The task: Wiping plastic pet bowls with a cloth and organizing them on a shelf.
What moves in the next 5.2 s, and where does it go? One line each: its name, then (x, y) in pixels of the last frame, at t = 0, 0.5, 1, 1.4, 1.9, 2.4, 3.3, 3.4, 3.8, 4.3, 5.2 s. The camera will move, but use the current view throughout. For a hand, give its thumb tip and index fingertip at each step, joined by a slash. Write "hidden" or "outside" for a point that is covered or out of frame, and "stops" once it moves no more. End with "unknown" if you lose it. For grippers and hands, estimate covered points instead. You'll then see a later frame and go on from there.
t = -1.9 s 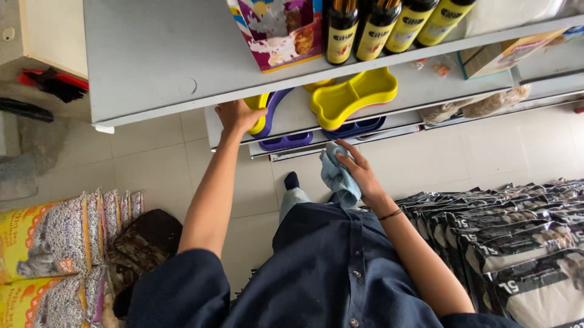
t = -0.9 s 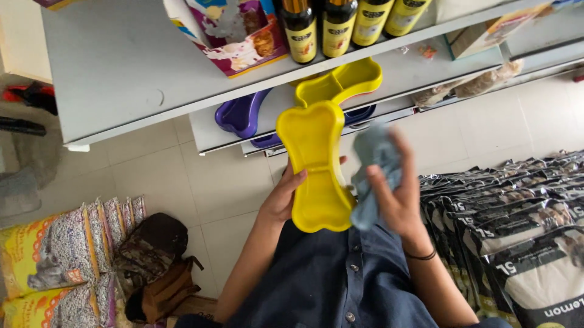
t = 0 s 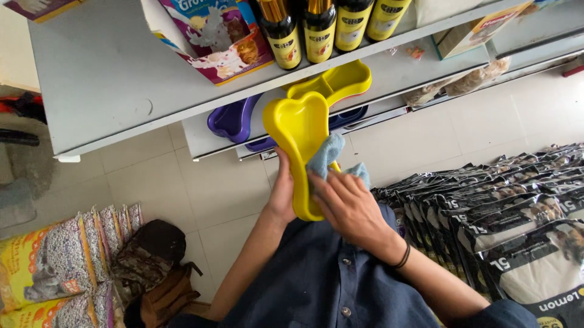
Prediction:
yellow bone-shaped pet bowl: (302, 155) (306, 154) (316, 170) (335, 187) (334, 186) (302, 135) (308, 119) (313, 111) (329, 97) (335, 93) (329, 88)
light blue cloth: (332, 162) (337, 196) (334, 158) (352, 162) (381, 139) (343, 190) (360, 183) (353, 190) (376, 187) (366, 188) (357, 197)
left hand: (276, 150)/(320, 142) (284, 153)/(322, 148) (300, 163)/(332, 158) (317, 166)/(347, 166) (315, 164)/(343, 169) (279, 126)/(310, 116) (312, 117)/(308, 92) (317, 98)/(316, 75) (333, 78)/(329, 68) (343, 111)/(327, 80) (251, 121)/(227, 99)
right hand: (317, 200)/(312, 172) (339, 175)/(332, 160) (326, 165)/(333, 147) (350, 148)/(352, 130) (381, 118)/(373, 113) (349, 199)/(345, 178) (363, 172)/(363, 161) (356, 176)/(355, 166) (381, 176)/(379, 168) (370, 176)/(368, 169) (358, 184)/(355, 176)

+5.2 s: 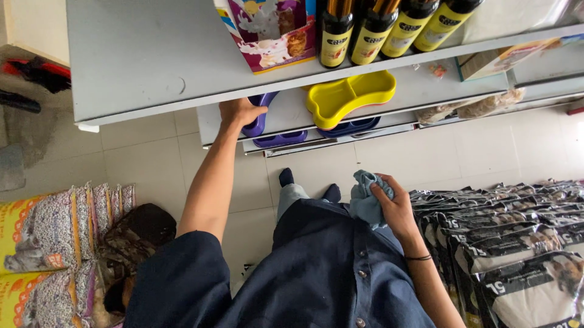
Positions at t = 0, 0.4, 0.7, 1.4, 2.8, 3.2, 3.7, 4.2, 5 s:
purple bone-shaped pet bowl: (259, 111) (267, 124) (321, 169) (342, 199) (217, 183) (215, 192) (196, 189) (253, 137) (260, 191)
light blue cloth: (369, 199) (371, 191) (344, 167) (355, 158) (247, 146) (245, 170) (260, 161) (240, 192) (301, 178)
left hand: (267, 111)/(246, 85) (286, 120)/(248, 100) (324, 177)/(319, 163) (342, 191)/(343, 187) (226, 148)/(261, 164) (229, 154)/(261, 179) (213, 150)/(257, 166) (258, 94)/(302, 116) (282, 143)/(318, 159)
right hand: (372, 185)/(369, 178) (381, 177)/(376, 168) (350, 185)/(357, 155) (357, 173)/(363, 138) (228, 170)/(233, 146) (256, 170)/(257, 157) (255, 145)/(256, 141) (233, 217)/(231, 197) (329, 151)/(340, 142)

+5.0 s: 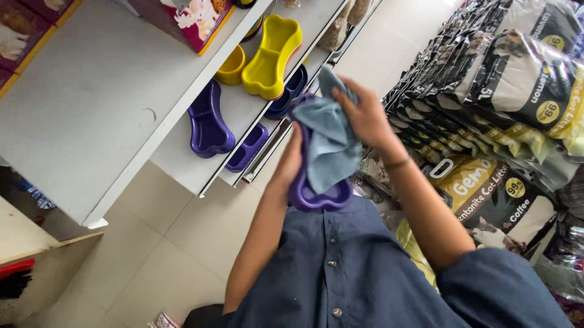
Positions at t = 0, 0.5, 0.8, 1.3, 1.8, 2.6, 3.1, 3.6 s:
purple bone-shaped pet bowl: (315, 164) (314, 114) (316, 111) (316, 94) (321, 86) (343, 126) (311, 135) (325, 168)
light blue cloth: (328, 135) (374, 124) (349, 135) (331, 105) (326, 117) (364, 142) (399, 122) (314, 98)
left hand: (293, 120)/(324, 115) (281, 98)/(306, 96) (289, 96)/(312, 96) (293, 82)/(312, 83) (294, 72)/(307, 73) (319, 109)/(334, 121) (293, 118)/(324, 108) (297, 135)/(327, 129)
right hand: (334, 91)/(332, 82) (365, 149)/(361, 134) (352, 156)/(357, 144) (346, 111)/(348, 92) (337, 159)/(323, 131) (353, 149)/(355, 128) (389, 127)/(394, 107) (317, 115)/(314, 80)

